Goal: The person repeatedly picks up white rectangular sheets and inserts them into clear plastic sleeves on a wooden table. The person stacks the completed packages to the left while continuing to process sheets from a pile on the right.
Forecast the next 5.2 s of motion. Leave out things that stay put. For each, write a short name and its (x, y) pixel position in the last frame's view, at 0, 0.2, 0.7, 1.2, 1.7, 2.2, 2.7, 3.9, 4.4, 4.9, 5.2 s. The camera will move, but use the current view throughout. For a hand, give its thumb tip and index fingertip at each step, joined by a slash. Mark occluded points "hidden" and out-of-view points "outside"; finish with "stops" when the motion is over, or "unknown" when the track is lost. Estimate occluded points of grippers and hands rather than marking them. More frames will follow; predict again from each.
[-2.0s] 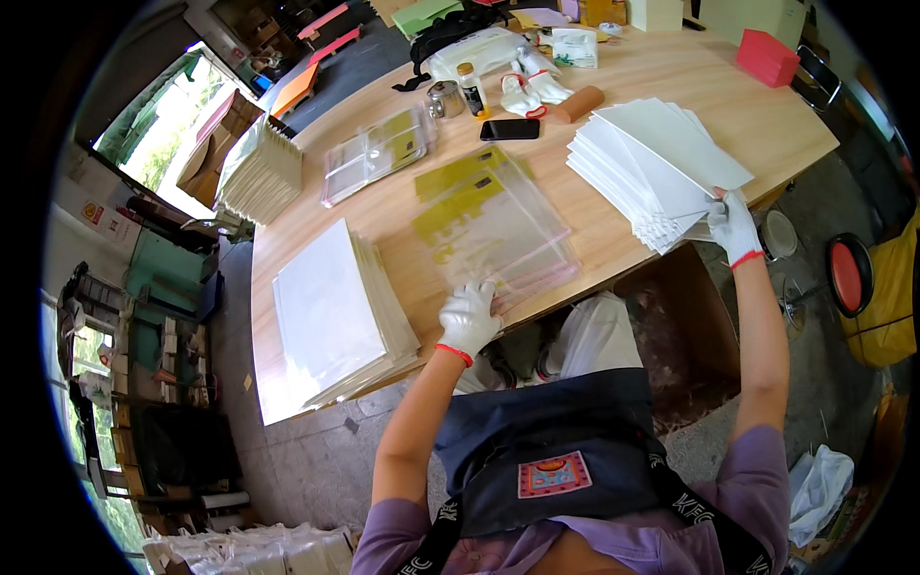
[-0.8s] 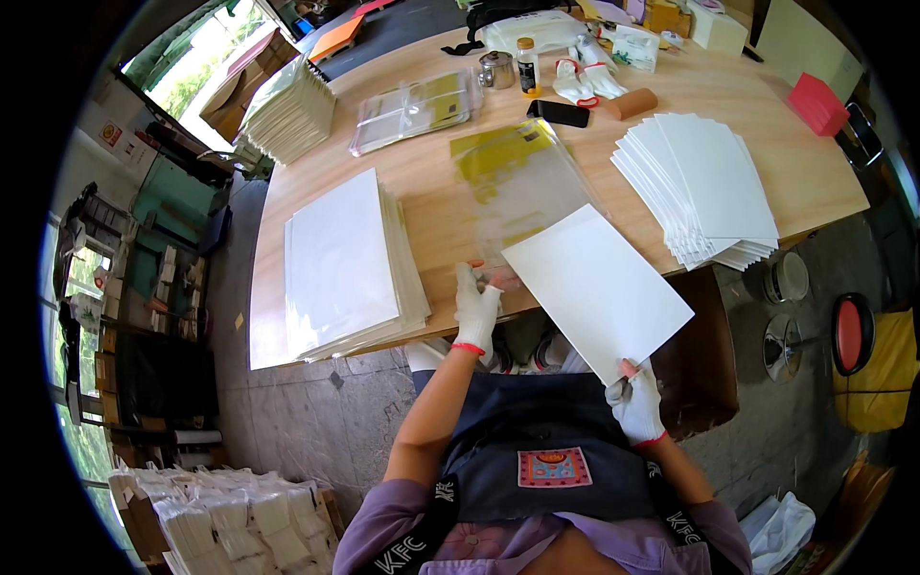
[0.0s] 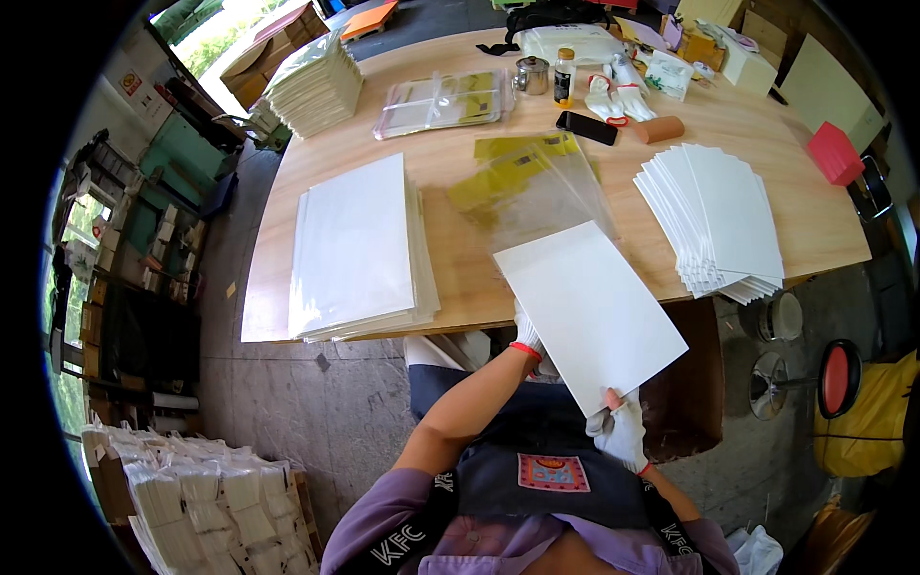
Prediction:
white rectangular sheet: (589, 312) (583, 318) (523, 251) (518, 251) (518, 243) (516, 255) (516, 261) (352, 239) stops
clear plastic sleeve with yellow header: (523, 226) (529, 239) (523, 251) (518, 251) (518, 243) (516, 255) (516, 261) (352, 239) stops
left hand: (532, 290)/(546, 285) (530, 312)/(556, 310) (532, 349)/(537, 343) (481, 341)/(486, 344) (486, 334)/(491, 337) (483, 351)/(486, 350) (479, 341)/(478, 334) (302, 325)/(293, 301) (474, 367)/(475, 347) (527, 277)/(532, 245) (488, 281)/(490, 259)
right hand: (612, 390)/(607, 383) (602, 393)/(599, 387) (545, 325)/(543, 332) (516, 333)/(519, 329) (495, 337)/(502, 328) (723, 382)/(724, 364) (581, 333)/(583, 311) (406, 283)/(418, 297) (739, 286)/(725, 284) (744, 272)/(732, 273) (735, 271)/(720, 278)

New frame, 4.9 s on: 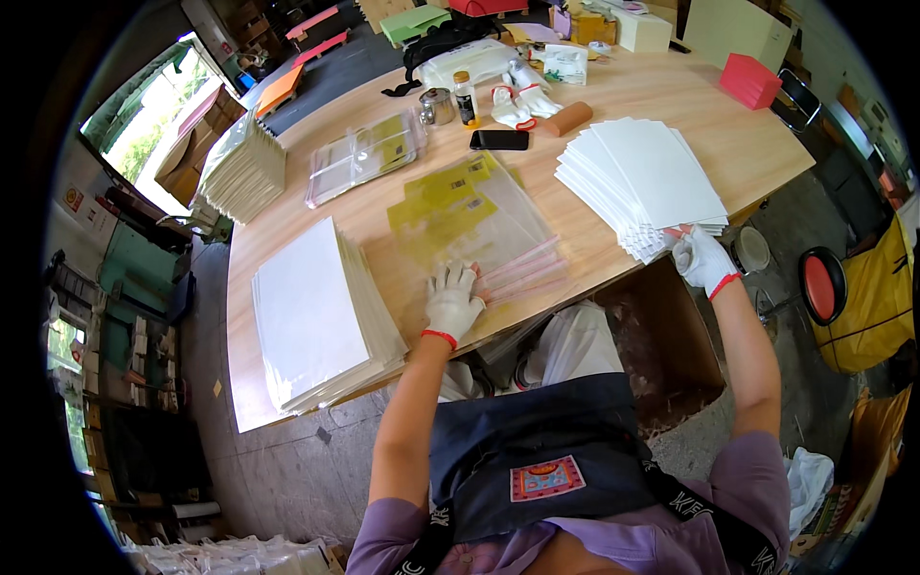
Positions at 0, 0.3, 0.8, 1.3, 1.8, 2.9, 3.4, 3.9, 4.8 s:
white rectangular sheet: (666, 172) (668, 175) (670, 165) (571, 325) (555, 299) (483, 277) (483, 277) (485, 291) (461, 287)
clear plastic sleeve with yellow header: (471, 247) (465, 253) (467, 252) (475, 251) (473, 247) (482, 277) (483, 277) (485, 291) (460, 287)
left hand: (480, 299)/(474, 268) (445, 314)/(440, 294) (442, 307)/(442, 290) (457, 296)/(458, 286) (444, 294)/(452, 282) (523, 362)/(528, 353) (479, 372)/(487, 372) (468, 389)/(465, 385) (441, 358)/(432, 342)
right hand: (685, 222)/(674, 228) (675, 225)/(663, 236) (704, 195)/(694, 199) (660, 322)/(638, 312) (621, 342)/(613, 339) (531, 340)/(521, 337) (494, 373)/(498, 364) (681, 376)/(688, 367) (544, 314)/(551, 322)

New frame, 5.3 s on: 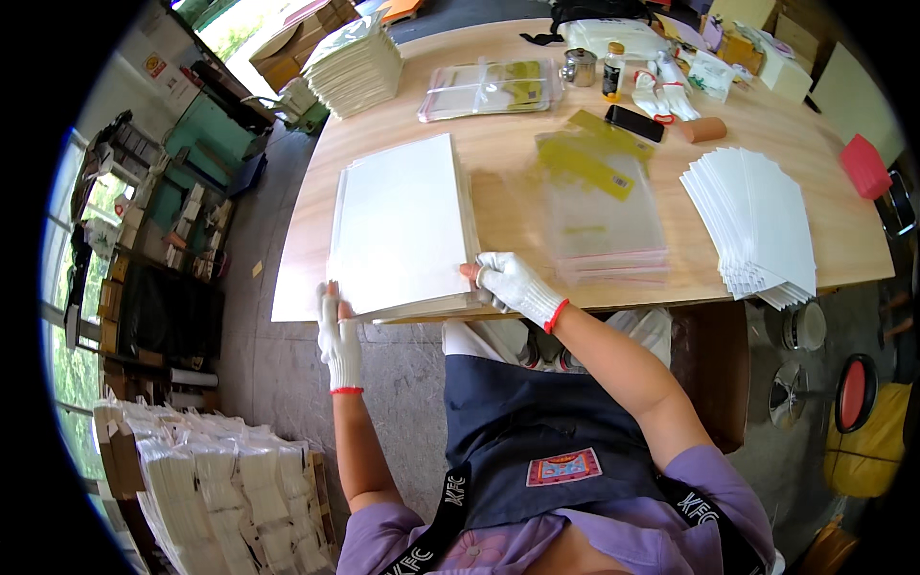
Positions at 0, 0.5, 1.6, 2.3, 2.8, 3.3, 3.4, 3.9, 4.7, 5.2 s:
white rectangular sheet: (769, 217) (769, 217) (784, 209) (644, 326) (636, 323) (604, 273) (590, 249) (590, 250) (589, 256) (577, 262)
clear plastic sleeve with yellow header: (563, 208) (575, 212) (555, 218) (556, 223) (553, 229) (598, 261) (590, 249) (590, 250) (590, 256) (577, 262)
left hand: (342, 305)/(329, 284) (540, 320)/(547, 307) (550, 280)/(557, 262) (542, 279)/(551, 266) (566, 298)/(544, 273) (594, 342)/(600, 337) (592, 343)/(597, 338) (550, 338)/(557, 342) (553, 345)/(559, 336) (538, 325)/(532, 312)
right hand: (465, 270)/(477, 286) (581, 298)/(583, 277) (802, 262)/(801, 258) (713, 368)/(704, 352) (696, 376)/(685, 367) (645, 347)/(635, 335) (634, 331)/(621, 319) (566, 346)/(572, 337) (681, 359)/(687, 342) (660, 305)/(665, 308)

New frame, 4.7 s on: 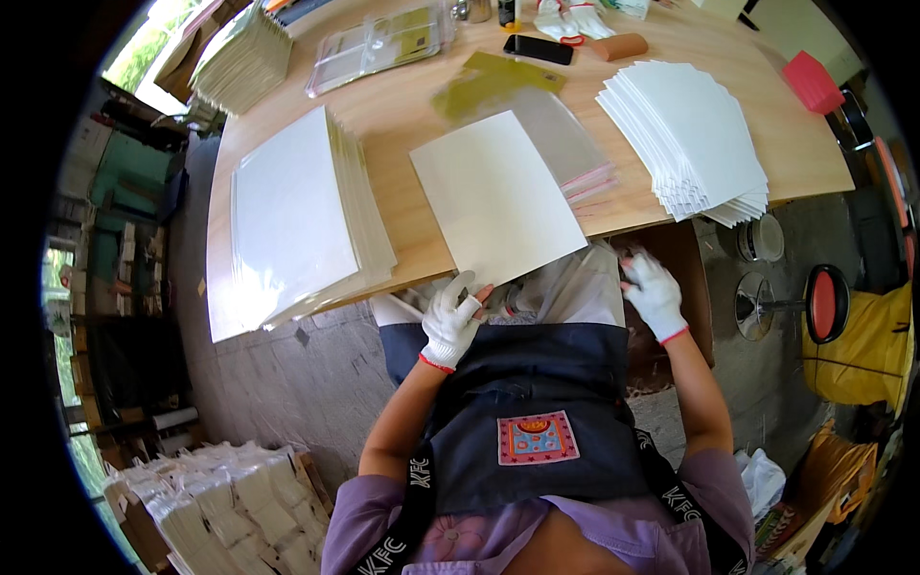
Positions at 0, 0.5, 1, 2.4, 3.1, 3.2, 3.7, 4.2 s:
white rectangular sheet: (497, 200) (485, 208) (293, 202) (286, 218) stops
white rectangular sheet: (704, 132) (704, 132) (704, 132) (713, 155) (601, 254) (596, 242) (586, 235) (546, 258)
clear plastic sleeve with yellow header: (497, 200) (485, 208) (293, 202) (286, 218) stops
clear plastic sleeve with yellow header: hidden hidden (505, 148) (522, 144) (512, 140) (508, 136) (497, 134) (472, 188)
left hand: (477, 302)/(480, 292) (455, 285)/(448, 273) (250, 316)/(242, 293) (491, 198)/(492, 185) (479, 198)/(489, 185) (470, 196)/(477, 183) (470, 210)/(489, 181) (510, 272)/(525, 259)
right hand: (625, 290)/(628, 271) (588, 237)/(595, 239) (402, 237)/(407, 251) (738, 211)/(735, 212) (662, 300)/(651, 277) (658, 291)/(649, 271) (643, 291)/(635, 278) (600, 322)/(590, 311)

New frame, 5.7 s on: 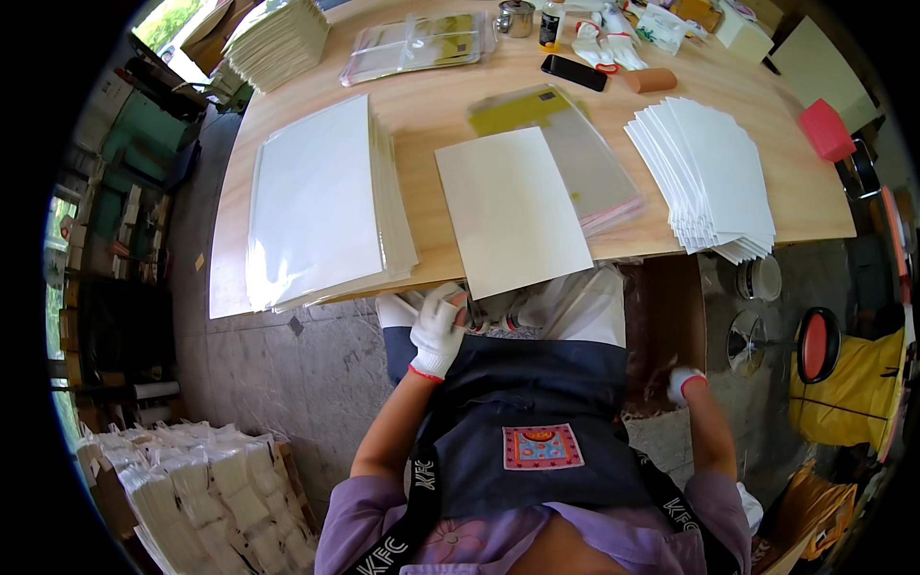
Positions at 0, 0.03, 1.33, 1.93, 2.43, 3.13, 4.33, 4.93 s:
white rectangular sheet: (513, 211) (511, 212) (332, 188) (316, 198) (307, 202) stops
white rectangular sheet: (723, 168) (723, 168) (723, 168) (723, 168) (723, 168) (723, 183) (594, 271) (577, 274)
clear plastic sleeve with yellow header: (513, 211) (511, 212) (332, 188) (316, 198) (307, 202) stops
clear plastic sleeve with yellow header: hidden hidden (544, 170) (544, 170) (544, 170) (530, 169) (519, 161) (498, 178)
left hand: (459, 308)/(458, 299) (463, 308)/(463, 299) (284, 291)/(273, 267) (267, 263)/(252, 243) (378, 349)/(371, 334) (509, 243)/(514, 221) (489, 219)/(498, 214) (516, 248)/(504, 228)
right hand: (665, 362)/(671, 363) (658, 354)/(665, 353) (451, 233)/(457, 252) (378, 201)/(396, 166) (701, 265)/(699, 259) (713, 254)/(719, 246) (667, 315)/(659, 308) (648, 329)/(637, 326)

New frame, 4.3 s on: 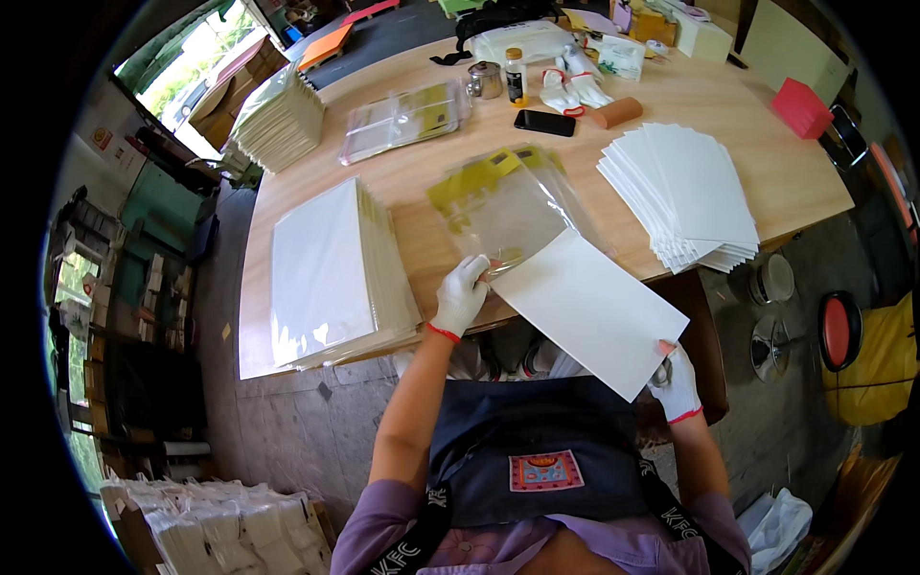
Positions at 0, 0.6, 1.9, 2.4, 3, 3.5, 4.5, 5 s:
white rectangular sheet: (589, 309) (567, 314) (512, 253) (509, 266) (503, 276) (321, 260) (320, 269) (320, 269)
clear plastic sleeve with yellow header: (503, 218) (490, 237) (512, 253) (508, 266) (503, 276) (321, 260) (320, 269) (320, 269)
left hand: (482, 275)/(490, 270) (513, 299)/(501, 281) (483, 343)/(491, 348) (480, 362)/(478, 355) (466, 340)/(460, 329) (273, 355)/(268, 341) (486, 346)/(489, 337) (500, 284)/(500, 264)
right hand: (664, 337)/(656, 332) (641, 353)/(630, 352) (527, 334)/(531, 337) (653, 372)/(659, 362) (583, 308)/(589, 317) (394, 298)/(400, 307) (694, 239)/(698, 227) (729, 277)/(721, 280)

